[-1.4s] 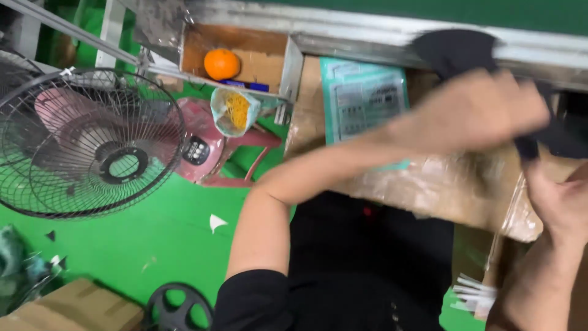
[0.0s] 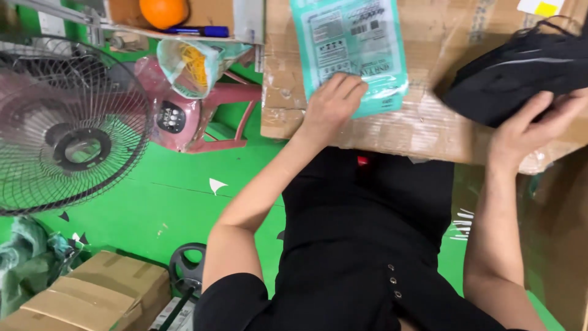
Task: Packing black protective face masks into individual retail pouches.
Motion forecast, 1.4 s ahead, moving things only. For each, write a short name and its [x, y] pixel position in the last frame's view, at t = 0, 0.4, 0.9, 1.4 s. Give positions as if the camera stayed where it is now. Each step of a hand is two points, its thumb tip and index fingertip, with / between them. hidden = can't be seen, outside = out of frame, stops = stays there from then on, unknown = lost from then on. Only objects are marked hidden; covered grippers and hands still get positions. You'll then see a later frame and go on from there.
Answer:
stack of black face masks: [519, 78] [401, 97] [440, 84] [418, 53]
teal and clear retail pouch: [351, 51] [350, 40] [409, 41] [385, 39]
left hand: [359, 94]/[365, 82] [373, 78]/[375, 68] [381, 106]/[364, 87] [390, 82]/[385, 72]
right hand: [539, 96]/[579, 81] [414, 88]/[428, 72] [451, 75]/[458, 82] [431, 99]/[425, 94]

